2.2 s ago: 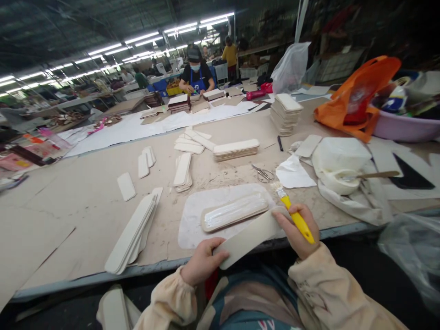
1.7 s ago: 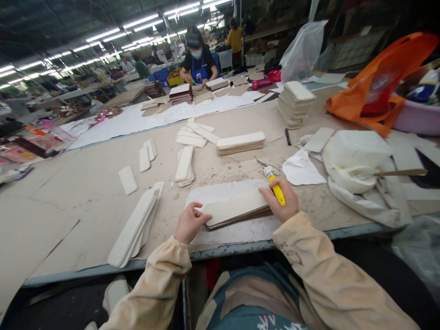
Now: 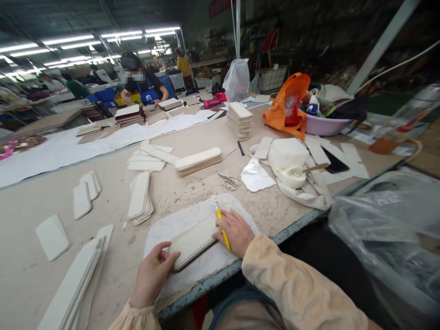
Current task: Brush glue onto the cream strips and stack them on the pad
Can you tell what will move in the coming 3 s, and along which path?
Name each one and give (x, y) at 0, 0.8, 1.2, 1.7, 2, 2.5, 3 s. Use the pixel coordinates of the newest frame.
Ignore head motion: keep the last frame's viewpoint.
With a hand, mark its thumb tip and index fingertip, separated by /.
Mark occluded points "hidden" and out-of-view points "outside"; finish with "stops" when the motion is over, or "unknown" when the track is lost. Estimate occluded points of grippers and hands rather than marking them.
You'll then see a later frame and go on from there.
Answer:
yellow-handled glue brush: (221, 225) (241, 213) (237, 212) (258, 181) (267, 179) (278, 179) (278, 183)
cream strip: (195, 240) (205, 233) (203, 236) (223, 223) (251, 237) (270, 234) (269, 239)
beige backing strip: hidden hidden hidden (223, 225) (253, 239) (273, 236) (272, 242)
left hand: (180, 249)/(172, 246) (178, 253)/(174, 245) (178, 252)/(174, 245) (211, 247)/(210, 230) (242, 246)/(244, 244) (277, 260)/(272, 246) (277, 268)/(272, 253)
right hand: (216, 235)/(217, 228) (233, 214)/(234, 209) (232, 215)/(231, 210) (242, 194)/(253, 180) (253, 187)/(260, 178) (264, 185)/(271, 177) (262, 189)/(269, 180)

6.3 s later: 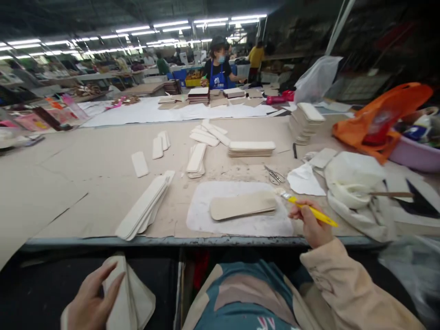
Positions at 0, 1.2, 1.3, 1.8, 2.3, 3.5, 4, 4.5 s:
yellow-handled glue brush: (309, 210) (238, 202) (240, 200) (273, 198) (275, 200) (243, 209) (254, 205) (279, 204)
right hand: (307, 205)/(303, 203) (234, 198)/(234, 204) (236, 197)/(236, 203) (265, 193)/(266, 200) (269, 197)/(267, 200) (234, 207)/(232, 212) (245, 202)/(245, 209) (272, 199)/(272, 207)

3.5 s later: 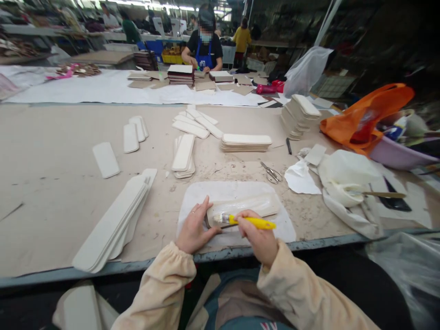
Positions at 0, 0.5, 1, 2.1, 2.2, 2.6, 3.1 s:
yellow-handled glue brush: (247, 221) (259, 215) (283, 210) (260, 221) (251, 230) (274, 218) (274, 233)
right hand: (236, 219)/(233, 225) (249, 212)/(248, 219) (276, 205)/(275, 213) (257, 219)/(256, 222) (250, 225)/(248, 227) (270, 216)/(267, 216) (271, 228)/(267, 228)

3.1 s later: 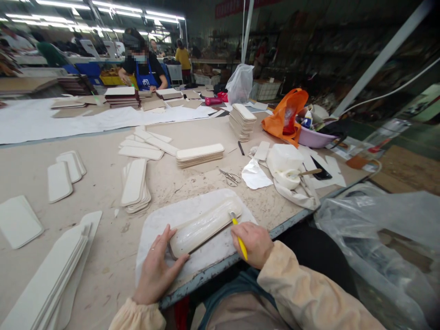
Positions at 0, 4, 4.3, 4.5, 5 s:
yellow-handled glue brush: (239, 238) hidden hidden (259, 210) (254, 198)
cream strip: (41, 278) outside (221, 247) (238, 260) (221, 230)
left hand: (185, 252)/(169, 225) (13, 302)/(26, 294) (198, 270)/(195, 273) (227, 262)/(227, 267) (193, 258)/(182, 251)

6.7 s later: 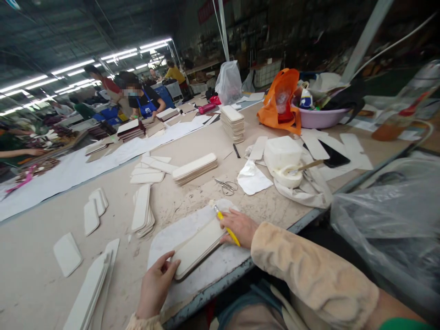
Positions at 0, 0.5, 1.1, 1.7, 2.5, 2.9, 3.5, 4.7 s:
yellow-handled glue brush: (226, 226) (234, 210) (246, 204) (267, 188) (265, 189) (267, 186) (266, 188) (259, 192)
cream strip: (199, 246) (202, 241) (220, 239) (250, 245) (253, 246) (256, 240) (257, 244) (248, 224)
beige backing strip: hidden hidden hidden (289, 253) (291, 257) (292, 251) (293, 253) (254, 237)
left hand: (180, 259)/(175, 255) (177, 260)/(174, 255) (206, 247)/(208, 248) (239, 239)/(241, 241) (244, 241)/(245, 242) (252, 257)/(254, 248) (254, 265)/(256, 253) (203, 236)/(204, 225)
right hand: (221, 241)/(221, 229) (229, 218)/(230, 213) (232, 209)/(240, 204) (256, 198)/(261, 190) (252, 199)/(258, 191) (254, 194)/(260, 187) (254, 195)/(259, 188) (249, 198)/(253, 192)

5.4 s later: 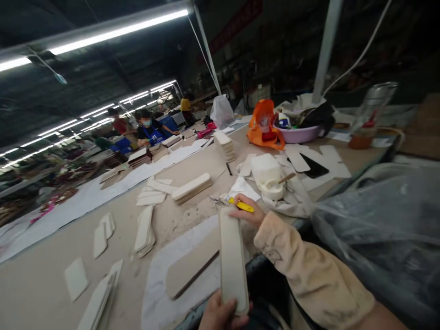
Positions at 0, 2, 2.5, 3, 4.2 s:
yellow-handled glue brush: (241, 204) (226, 222) (216, 241) (235, 208) (236, 212)
cream strip: (232, 259) (216, 240) (216, 242) hidden (190, 184)
beige backing strip: (233, 261) (216, 240) (216, 242) hidden (191, 186)
right hand: (230, 214)/(237, 206) (222, 222)/(222, 223) (217, 251)/(212, 244) (227, 212)/(229, 209) (229, 213)/(230, 212)

